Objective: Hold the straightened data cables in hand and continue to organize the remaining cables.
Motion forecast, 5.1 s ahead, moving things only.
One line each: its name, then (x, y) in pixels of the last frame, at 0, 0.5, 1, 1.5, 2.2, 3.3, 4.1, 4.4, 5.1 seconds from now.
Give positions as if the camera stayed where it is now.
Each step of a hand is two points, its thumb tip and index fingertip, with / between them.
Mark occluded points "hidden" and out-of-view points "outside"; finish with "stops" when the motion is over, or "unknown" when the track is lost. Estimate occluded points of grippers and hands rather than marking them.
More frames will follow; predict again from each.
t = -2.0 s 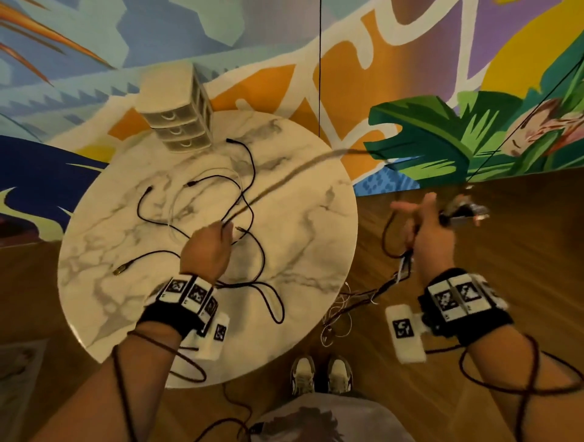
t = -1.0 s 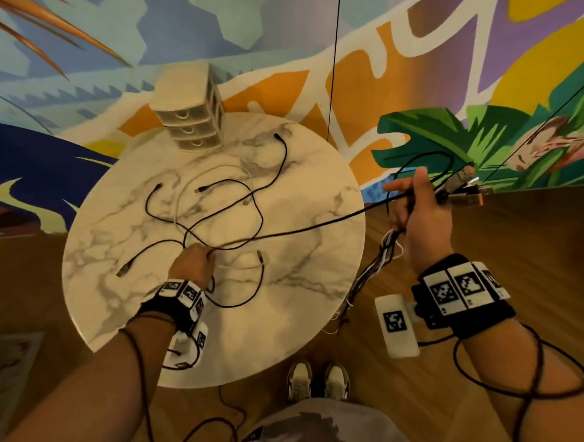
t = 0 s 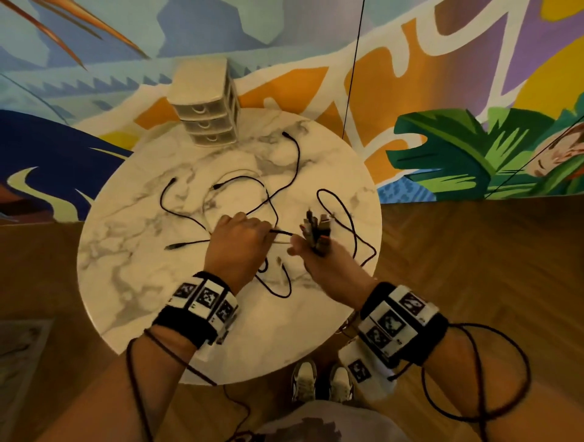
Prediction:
bundle of data cables: (318, 237) (345, 209) (366, 206) (397, 201) (403, 216) (462, 233) (488, 248) (549, 258) outside
long black cable: (283, 232) (308, 251) (306, 264) (286, 253) (302, 246) (300, 209) (315, 261) (365, 284) (432, 388)
left hand: (273, 233)/(261, 243) (291, 277)/(286, 277) (294, 283)/(291, 268) (232, 262)/(231, 269) (263, 176)/(273, 181) (236, 198)/(243, 206) (229, 150)/(235, 155) (335, 143)/(348, 159) (349, 340)/(352, 342)
right hand: (297, 233)/(292, 258) (322, 209)/(318, 244) (339, 205)/(326, 232) (372, 193)/(351, 215) (376, 199)/(347, 221) (441, 208)/(412, 221) (469, 221)/(435, 234) (525, 228)/(483, 236) outside/(573, 305)

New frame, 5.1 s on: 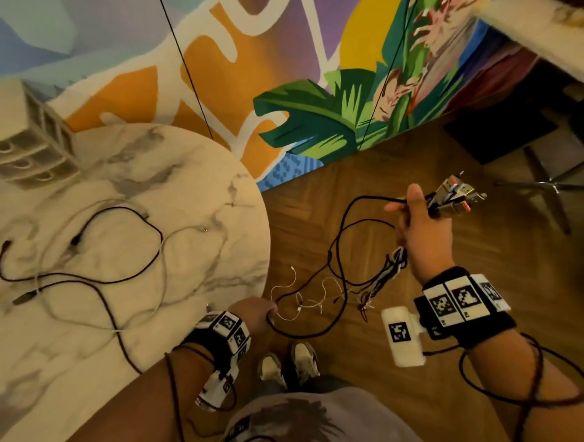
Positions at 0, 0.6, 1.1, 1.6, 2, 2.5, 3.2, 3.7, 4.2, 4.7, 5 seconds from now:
bundle of data cables: (445, 200) (423, 221) (389, 222) (461, 193) (438, 187) (389, 124) (336, 175) (349, 143) (330, 65) (322, 107) (330, 153)
long black cable: (333, 324) (307, 307) (342, 228) (304, 256) hidden hidden hidden hidden hidden hidden hidden
left hand: (267, 319)/(272, 319) (284, 198)/(302, 215) (349, 246)/(342, 216) (274, 218)/(279, 237) (355, 250)/(356, 218) (393, 156)/(381, 174) (343, 138)/(311, 156) (360, 158)/(353, 166) (343, 51)/(324, 68) (333, 90)/(327, 94) (331, 159)/(328, 160)
right hand: (415, 184)/(389, 209) (398, 207)/(377, 226) (363, 209)/(346, 232) (433, 171)/(430, 198) (401, 166)/(401, 204) (334, 215)/(337, 218) (329, 226)/(334, 235) (307, 179)/(308, 165) (341, 242)/(347, 251) (339, 245)/(345, 231) (307, 200)/(305, 180)

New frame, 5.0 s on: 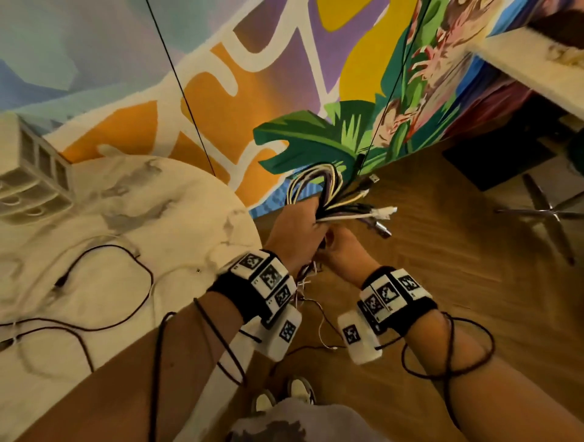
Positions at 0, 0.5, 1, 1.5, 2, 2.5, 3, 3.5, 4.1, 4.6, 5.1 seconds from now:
bundle of data cables: (328, 205) (278, 168) (313, 196) (286, 214) (286, 311) (275, 266) (239, 319) (276, 273) (218, 303) (223, 279) (215, 316)
black USB cable: (89, 358) (89, 358) (89, 358) (89, 358) (89, 358) (79, 400) (102, 394) (138, 386) (131, 391) (102, 387) (175, 409)
left hand: (330, 213)/(327, 212) (281, 173)/(261, 199) (308, 245)/(313, 235) (277, 168)/(284, 165) (307, 243)/(301, 244) (210, 359)/(195, 366) (227, 342)/(221, 343) (148, 382)/(153, 385) (171, 367)/(169, 377) (139, 354)/(136, 371) (222, 376)/(207, 370)
right hand: (305, 252)/(303, 229) (330, 282)/(335, 282) (276, 199)/(293, 231) (261, 224)/(268, 242) (272, 264)/(265, 254) (251, 277)/(239, 298) (216, 328)/(223, 354) (257, 272)/(249, 304) (196, 310)/(206, 332) (203, 280)/(191, 289) (214, 324)/(224, 337)

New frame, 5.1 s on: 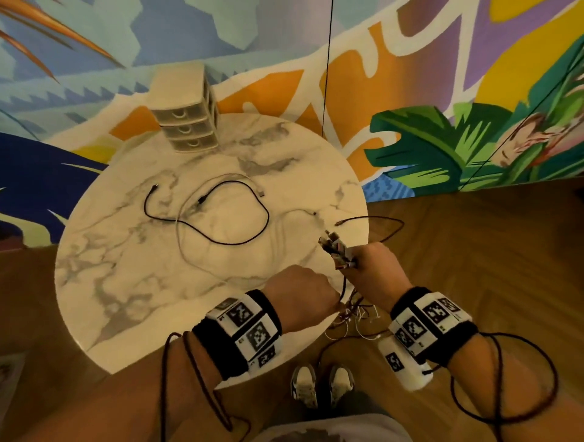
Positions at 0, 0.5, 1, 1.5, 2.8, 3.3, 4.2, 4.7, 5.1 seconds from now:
bundle of data cables: (339, 252) (378, 253) (421, 228) (431, 228) (532, 201) (533, 177) (468, 187) (443, 214) (410, 223)
black USB cable: (345, 287) (386, 264) (536, 320) (571, 326) hidden hidden hidden hidden hidden
left hand: (343, 300)/(323, 294) (347, 250)/(347, 252) (405, 226)/(397, 239) (421, 211)/(422, 211) outside/(535, 187) outside/(542, 160) unknown
right hand: (337, 259)/(343, 272) (361, 255)/(368, 276) (385, 249)/(391, 261) (395, 221)/(388, 240) (422, 301)/(430, 315) (462, 280)/(470, 295) (423, 181)/(396, 193) (408, 209)/(413, 228) (379, 226)/(385, 245)

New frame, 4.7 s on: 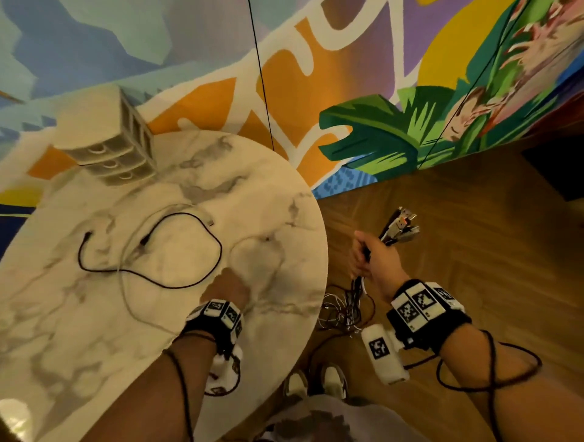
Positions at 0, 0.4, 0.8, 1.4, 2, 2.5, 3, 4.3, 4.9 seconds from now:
bundle of data cables: (391, 234) (361, 246) (312, 264) (289, 237) (340, 185) (283, 219) (354, 235) (342, 227) (373, 217)
white cable: (164, 329) (167, 337) (188, 326) (214, 251) (233, 245) (235, 261) (284, 246) (291, 303) hidden
left hand: (252, 277)/(238, 281) (242, 296)/(231, 299) (300, 295)/(292, 289) (200, 294)/(190, 298) (182, 291)/(180, 294) (264, 249)/(253, 259) (250, 211)/(254, 212) (334, 200)/(329, 198) (366, 258)/(363, 267)
right hand: (357, 231)/(363, 254) (331, 251)/(338, 275) (290, 276)/(289, 301) (266, 243)/(253, 246) (307, 190)/(310, 211) (270, 235)/(274, 253) (342, 246)/(342, 259) (302, 233)/(308, 259) (322, 218)/(323, 231)

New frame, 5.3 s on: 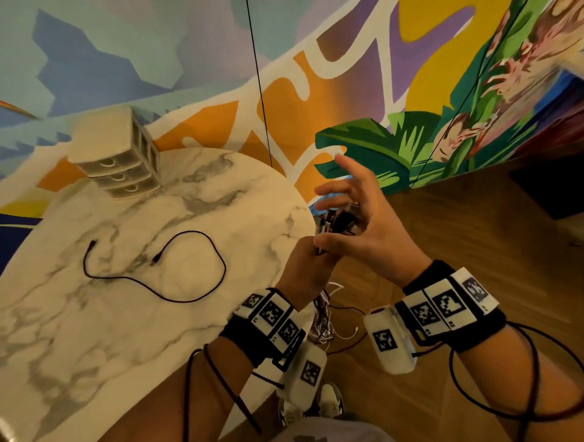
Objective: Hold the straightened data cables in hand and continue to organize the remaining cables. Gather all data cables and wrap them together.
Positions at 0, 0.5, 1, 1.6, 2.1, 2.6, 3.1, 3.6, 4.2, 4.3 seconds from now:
bundle of data cables: (336, 226) (330, 265) (325, 302) (357, 224) (359, 237) (340, 245) (349, 250) (320, 225) (346, 213) (359, 206)
short black cable: (190, 301) (190, 301) (190, 301) (190, 301) (206, 293) (251, 353) (260, 349) (265, 320) (216, 310) (225, 319)
right hand: (313, 235)/(332, 162) (311, 231)/(311, 181) (294, 215)/(286, 204) (328, 248)/(323, 247) (326, 240)/(344, 255) (312, 253)/(329, 266) (321, 255)/(333, 278) (293, 240)/(281, 250) (315, 212)/(322, 241) (326, 205)/(338, 235)

